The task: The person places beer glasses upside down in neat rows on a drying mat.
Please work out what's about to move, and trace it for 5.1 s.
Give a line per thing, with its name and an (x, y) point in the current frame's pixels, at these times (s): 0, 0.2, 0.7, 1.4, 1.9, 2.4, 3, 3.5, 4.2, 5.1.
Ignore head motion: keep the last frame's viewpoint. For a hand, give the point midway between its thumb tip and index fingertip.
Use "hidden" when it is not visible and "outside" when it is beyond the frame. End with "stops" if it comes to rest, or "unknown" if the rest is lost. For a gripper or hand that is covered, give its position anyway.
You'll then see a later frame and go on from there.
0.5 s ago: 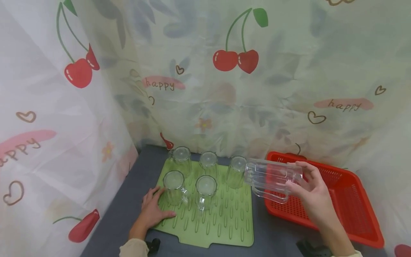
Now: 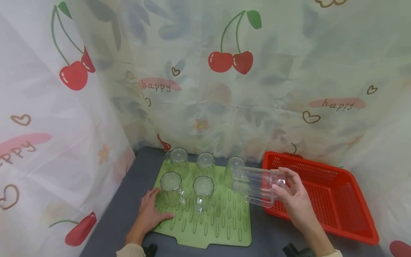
clear beer glass with handle: (258, 183) (254, 186) (248, 189) (241, 194) (235, 195) (230, 196) (225, 197) (226, 199) (228, 199) (229, 195)
left hand: (168, 197) (168, 197) (163, 194) (171, 181) (196, 180) (219, 187) (219, 187) (220, 189) (228, 189) (241, 189)
right hand: (273, 175) (268, 177) (262, 181) (255, 184) (249, 186) (245, 185) (240, 187) (239, 190) (241, 193) (253, 189)

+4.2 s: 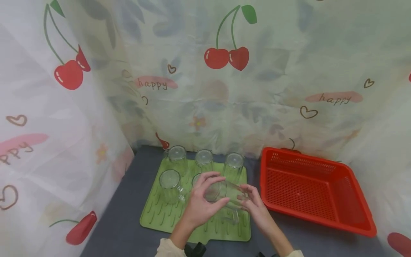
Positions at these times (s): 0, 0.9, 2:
left hand: (226, 186) (239, 185) unknown
right hand: (239, 189) (251, 186) unknown

